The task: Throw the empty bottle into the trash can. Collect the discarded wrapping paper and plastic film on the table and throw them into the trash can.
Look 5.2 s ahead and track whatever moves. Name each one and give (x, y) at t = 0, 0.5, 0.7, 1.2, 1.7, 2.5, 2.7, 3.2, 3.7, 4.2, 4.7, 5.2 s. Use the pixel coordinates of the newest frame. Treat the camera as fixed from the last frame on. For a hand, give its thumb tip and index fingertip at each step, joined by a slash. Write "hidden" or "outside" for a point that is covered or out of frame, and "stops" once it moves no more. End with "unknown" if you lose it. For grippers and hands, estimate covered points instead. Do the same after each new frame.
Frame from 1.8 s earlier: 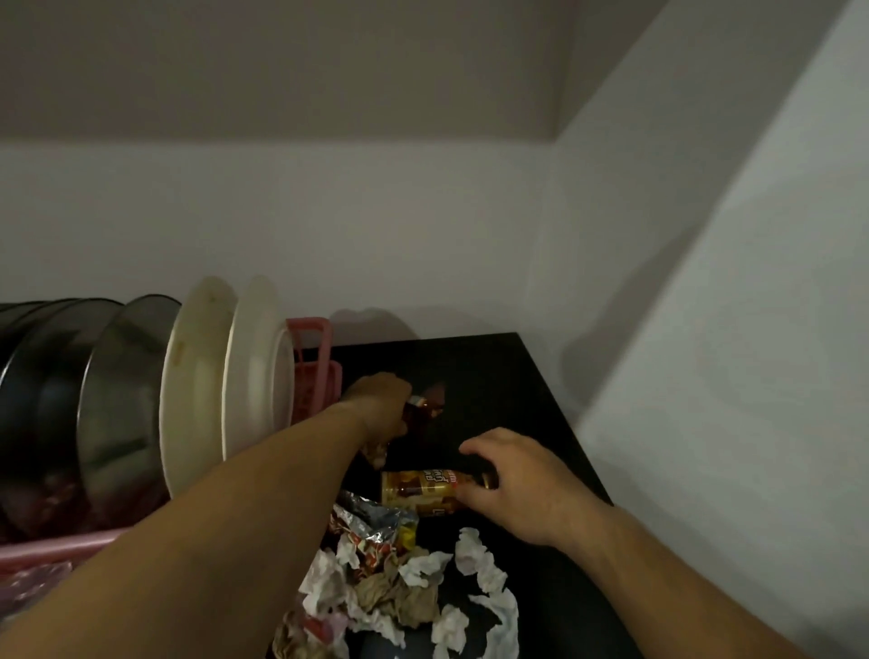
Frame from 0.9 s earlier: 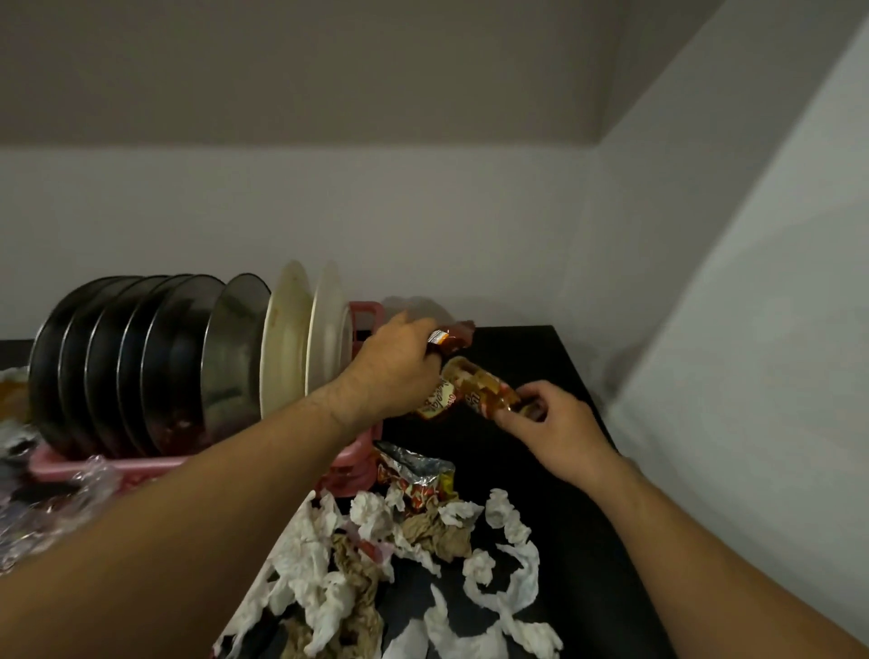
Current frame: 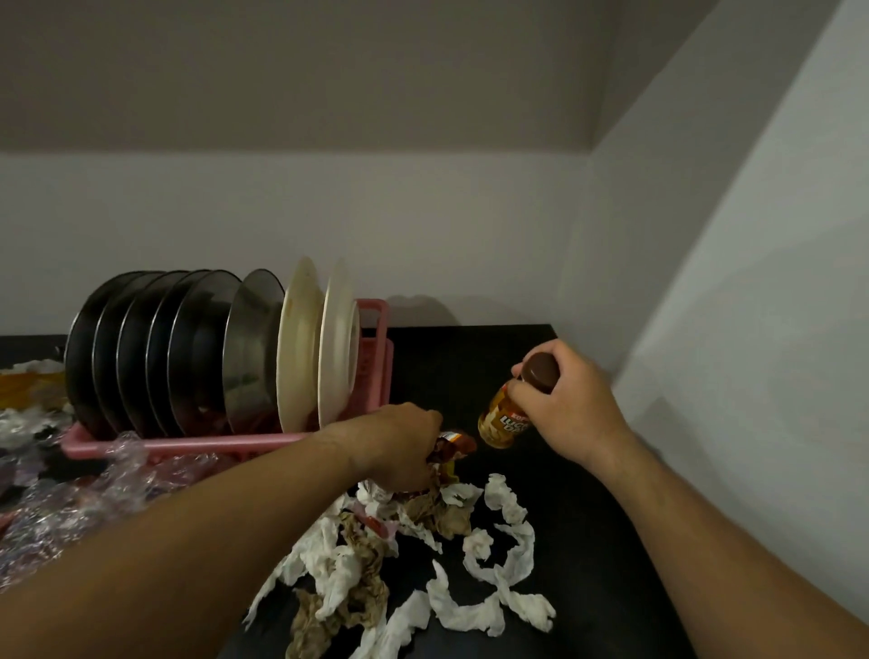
small bottle with yellow label and brown cap: (515, 405) (515, 414) (522, 430) (518, 449) outside outside outside outside outside outside stops
red-brown snack wrapper: (452, 446) (457, 451) (451, 452) (455, 388) outside outside outside outside outside outside outside outside
silver foil snack wrapper: (441, 473) (411, 424) (401, 408) hidden hidden hidden hidden hidden outside outside hidden hidden
left hand: (425, 474)/(441, 433) (428, 457)/(432, 428) (416, 460)/(429, 439) (431, 413)/(448, 358) (126, 636)/(113, 643) outside outside outside outside outside outside outside
right hand: (506, 381)/(519, 361) (516, 389)/(535, 381) (526, 402)/(544, 396) (534, 431)/(566, 415) outside outside outside outside outside outside outside outside

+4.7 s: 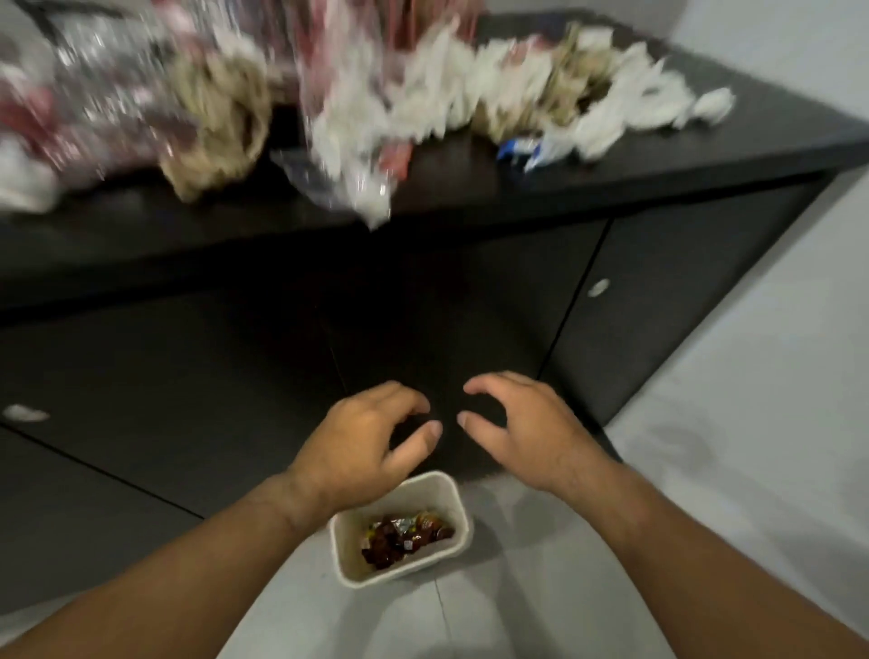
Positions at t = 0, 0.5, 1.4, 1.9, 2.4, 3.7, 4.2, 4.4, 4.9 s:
small twisted white tissue: (711, 105) (711, 105) (711, 105) (730, 14) (783, 7) hidden hidden hidden hidden
right hand: (459, 411)/(457, 381) outside (743, 42)/(727, 37) (744, 4)/(733, 13) outside/(785, 2) outside/(726, 21) (751, 11)/(714, 31) (745, 16)/(709, 32) (667, 25)/(662, 32)

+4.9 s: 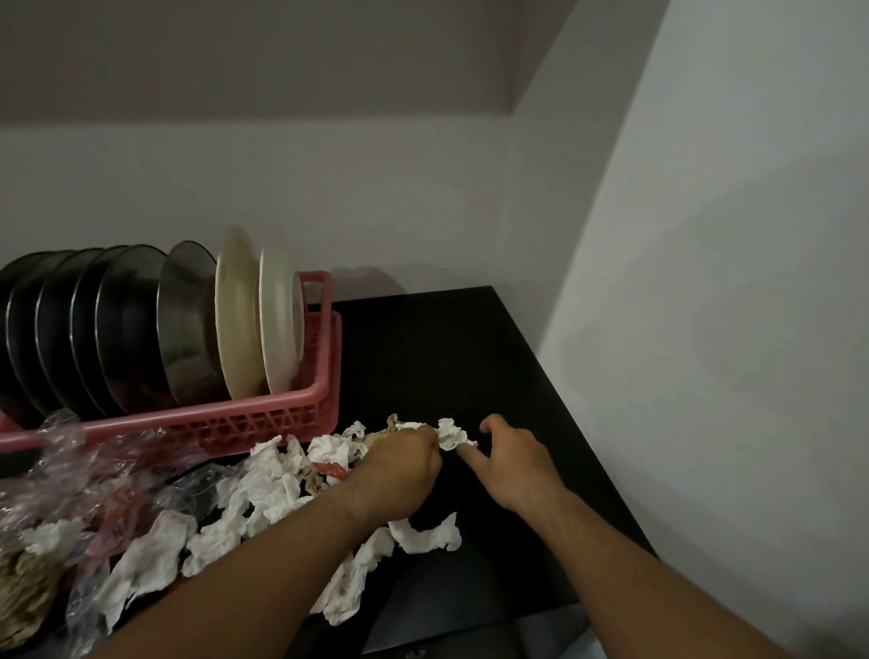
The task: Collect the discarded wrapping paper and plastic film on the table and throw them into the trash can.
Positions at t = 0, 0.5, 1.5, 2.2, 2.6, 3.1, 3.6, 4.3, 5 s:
crumpled white tissue piece: (454, 435) (480, 436) (433, 521) outside hidden hidden hidden outside hidden
left hand: (432, 442)/(430, 458) (402, 442)/(399, 460) (334, 477)/(367, 491) outside outside outside outside outside outside
right hand: (460, 442)/(476, 421) (467, 431)/(477, 435) (401, 516)/(396, 518) outside outside outside outside outside outside

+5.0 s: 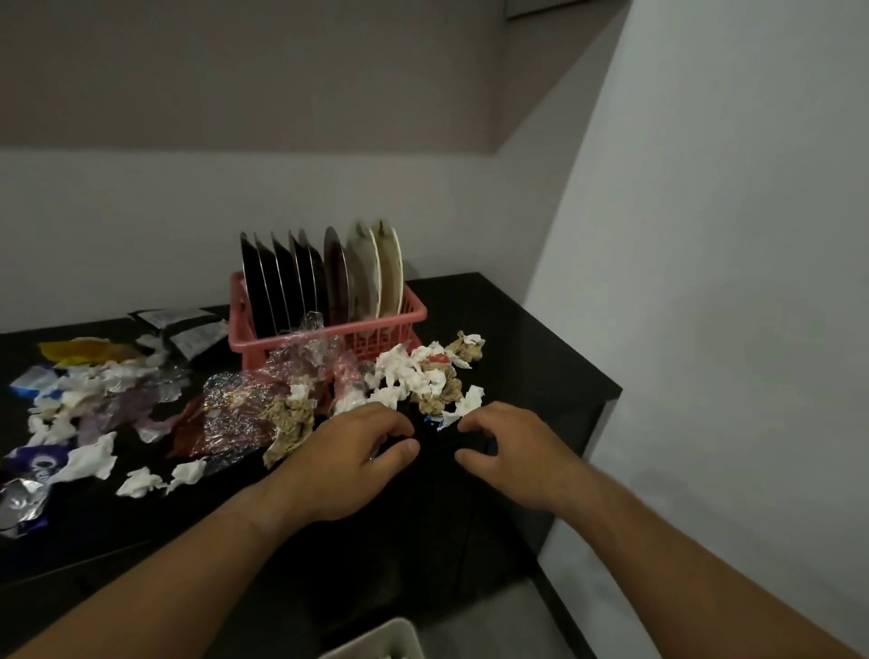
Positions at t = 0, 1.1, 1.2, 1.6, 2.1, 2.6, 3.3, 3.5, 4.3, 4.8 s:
bent white tissue piece: (470, 399) (492, 376) (500, 368) (519, 351) (524, 364) (516, 347) hidden hidden hidden hidden
small white tissue scrap: (472, 340) (472, 340) (472, 340) (477, 341) (483, 343) (467, 315) hidden hidden hidden hidden
crumpled brown paper scrap: (463, 349) (463, 349) (463, 349) (463, 349) (463, 349) (463, 349) (460, 350) (466, 345) (515, 324) (514, 331)
crumpled white tissue wad: hidden hidden hidden hidden hidden hidden hidden hidden (460, 351) (472, 298)
left hand: (417, 442)/(417, 434) (472, 339)/(472, 338) (478, 330)/(476, 329) (487, 335)/(478, 319) (486, 340)/(486, 331) (484, 308)/(482, 307) (470, 299)/(463, 319) (455, 308)/(455, 316) (458, 347)/(450, 349) (469, 279)/(465, 296)
right hand: (453, 450)/(453, 423) (499, 377)/(494, 379) (506, 365)/(503, 368) (510, 351)/(523, 354) (530, 359)/(522, 358) (517, 331)/(514, 339) (468, 345)/(462, 342) (477, 336)/(480, 344) (504, 311)/(510, 318) (511, 314)/(501, 313)

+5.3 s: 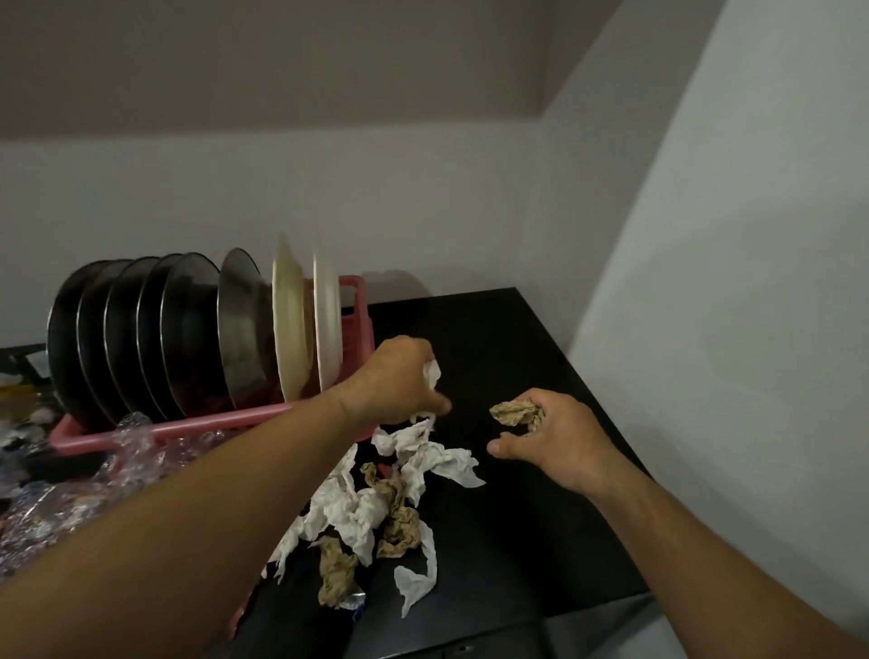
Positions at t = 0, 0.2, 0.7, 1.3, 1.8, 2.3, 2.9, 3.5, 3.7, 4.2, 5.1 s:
crumpled brown paper scrap: (516, 413) (518, 416) (514, 437) (514, 431) (400, 509) hidden hidden hidden outside outside outside
crumpled white tissue wad: (430, 375) (429, 367) (428, 373) (427, 380) hidden hidden hidden hidden outside outside outside
left hand: (450, 398)/(439, 370) (434, 373)/(431, 360) (443, 426)/(417, 420) (429, 371)/(423, 372) (382, 470)/(330, 506) outside outside outside outside outside outside
right hand: (489, 446)/(498, 416) (510, 435)/(506, 419) (505, 410)/(522, 452) (488, 413)/(493, 430) (410, 502)/(402, 497) outside outside outside outside outside outside

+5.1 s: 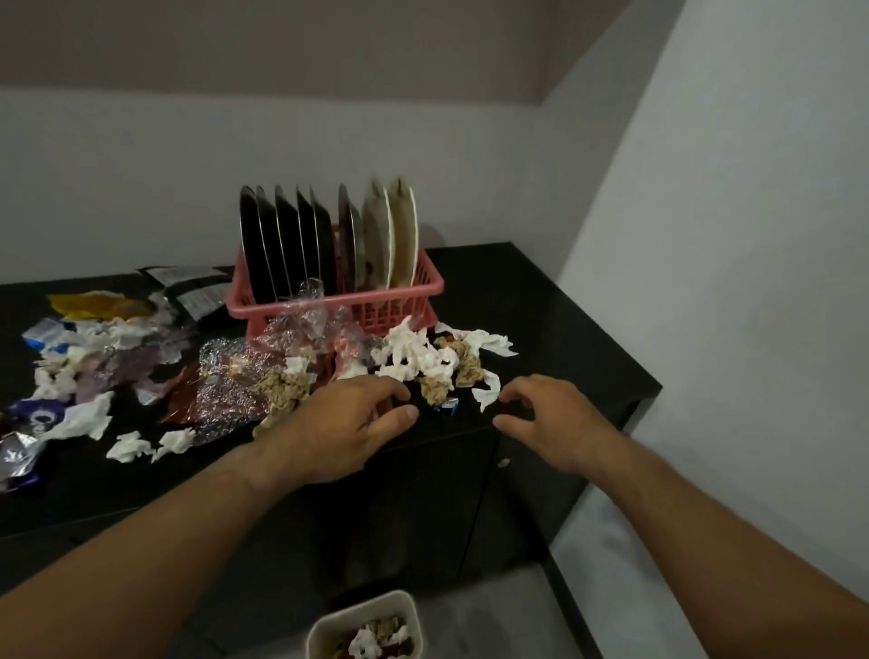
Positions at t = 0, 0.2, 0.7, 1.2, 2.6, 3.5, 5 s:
long thin white tissue strip: (486, 390) (486, 390) (486, 391) (513, 329) (555, 311) hidden hidden
large white tissue piece: (482, 341) (482, 341) (482, 341) (487, 337) (536, 345) (506, 342) (557, 366)
crumpled brown paper wad: (467, 368) (467, 368) (467, 368) (467, 368) (467, 368) (467, 368) (476, 353)
left hand: (416, 408)/(413, 397) (433, 372)/(431, 364) (462, 323)/(459, 327) (474, 302)/(475, 315) (512, 301)/(507, 311) (487, 311)/(483, 316) (492, 363)/(488, 349)
right hand: (491, 416)/(494, 396) (497, 418)/(499, 388) (485, 389)/(483, 350) (519, 322)/(502, 316) (552, 277)/(545, 277) (521, 350)/(516, 333) (524, 315)/(513, 314)

